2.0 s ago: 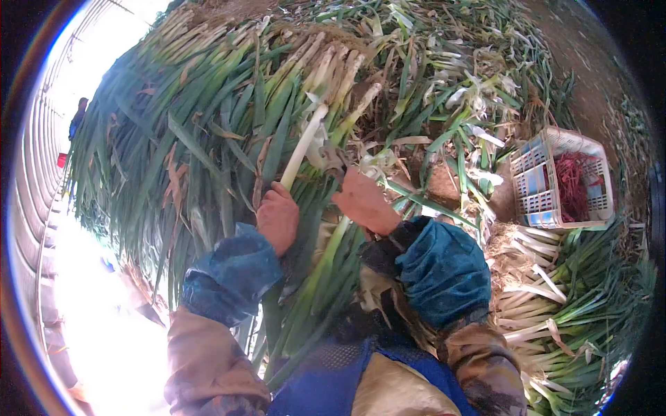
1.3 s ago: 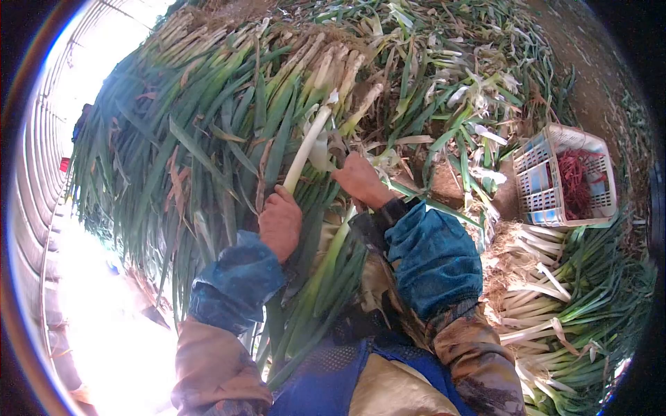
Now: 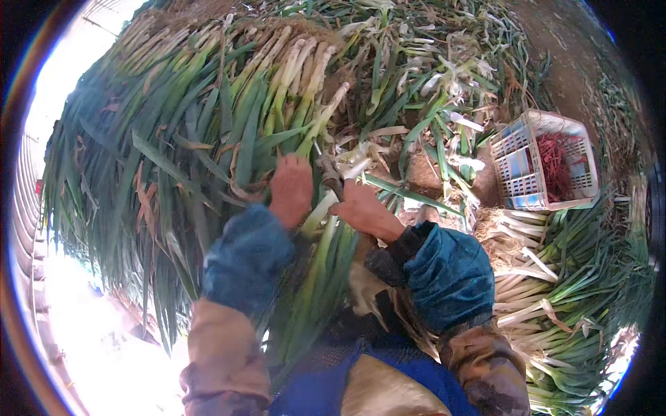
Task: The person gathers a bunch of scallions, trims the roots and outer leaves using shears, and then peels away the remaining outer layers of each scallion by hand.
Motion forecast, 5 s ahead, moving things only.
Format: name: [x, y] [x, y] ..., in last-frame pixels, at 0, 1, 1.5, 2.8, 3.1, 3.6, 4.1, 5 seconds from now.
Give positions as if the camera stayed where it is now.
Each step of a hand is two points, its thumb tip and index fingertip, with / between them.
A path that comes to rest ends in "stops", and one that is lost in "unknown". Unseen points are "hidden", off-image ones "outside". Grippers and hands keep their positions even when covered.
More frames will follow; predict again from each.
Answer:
metal shears: [329, 172] [322, 168] [314, 175] [319, 160] [332, 148] [314, 149] [286, 181] [304, 138]
scallion with green leaves: [315, 129] [284, 180] [287, 178] [291, 186] [316, 184] [328, 167] stops
green outer scallion leaf: hidden hidden hidden hidden [278, 157] [272, 167] [207, 92] hidden
left hand: [303, 178]/[302, 169] [285, 211]/[275, 193] [281, 210]/[267, 190] [287, 225]/[270, 200] [303, 196]/[289, 181] [245, 154]/[237, 151] [142, 102]/[134, 99] [274, 124]/[270, 118]
right hand: [336, 204]/[351, 195] [325, 204]/[341, 186] [322, 215]/[337, 199] [323, 198]/[337, 184] [332, 183]/[349, 169] [323, 189]/[333, 168] [303, 212]/[311, 188] [307, 174]/[324, 158]

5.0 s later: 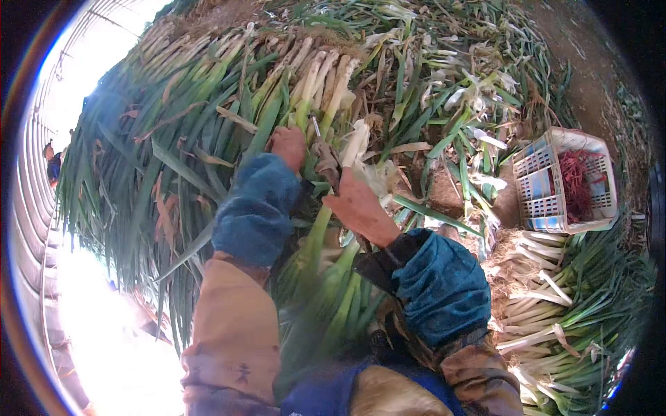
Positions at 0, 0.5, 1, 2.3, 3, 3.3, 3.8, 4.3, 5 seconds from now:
metal shears: [326, 161] [324, 179] [320, 199] [338, 138] [356, 141] [350, 149] [323, 192] [307, 203] [314, 202]
long scallion with loose skin: [303, 110] [302, 132] [289, 168] [308, 182] [345, 196] [335, 217] [332, 173] stops
scallion with yellow-green stem: hidden hidden hidden hidden [310, 126] [310, 126] [296, 140] [290, 138] [297, 140]
left hand: [295, 141]/[291, 134] [295, 180]/[280, 154] [283, 211]/[271, 185] [289, 231]/[277, 198] [308, 253]/[293, 210] [307, 259]/[291, 242] [289, 171]/[284, 162] [275, 171]/[280, 159] [270, 138]/[272, 132]
right hand: [328, 199]/[345, 182] [330, 219]/[345, 202] [333, 243]/[350, 211] [338, 173]/[354, 164] [352, 167]/[352, 165] [353, 186]/[360, 187] [335, 226]/[347, 212] [324, 249]/[336, 227] [331, 248]/[342, 227]

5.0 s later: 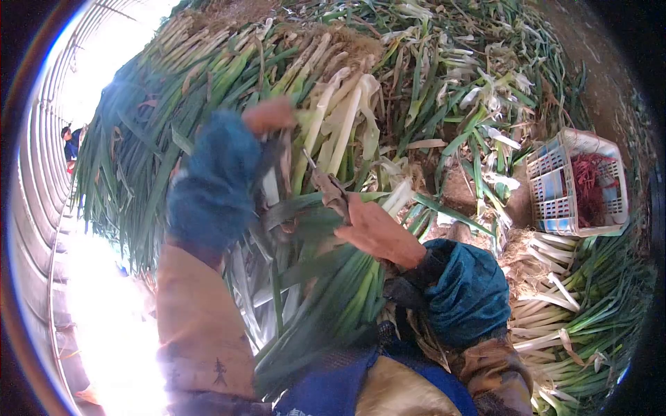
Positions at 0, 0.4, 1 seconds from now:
metal shears: [328, 187] [350, 163] [343, 160]
left hand: [288, 127]/[290, 122] [318, 3]/[310, 30] [316, 155]/[306, 148]
right hand: [343, 232]/[354, 213] [350, 205]/[366, 185] [346, 197]/[363, 185]

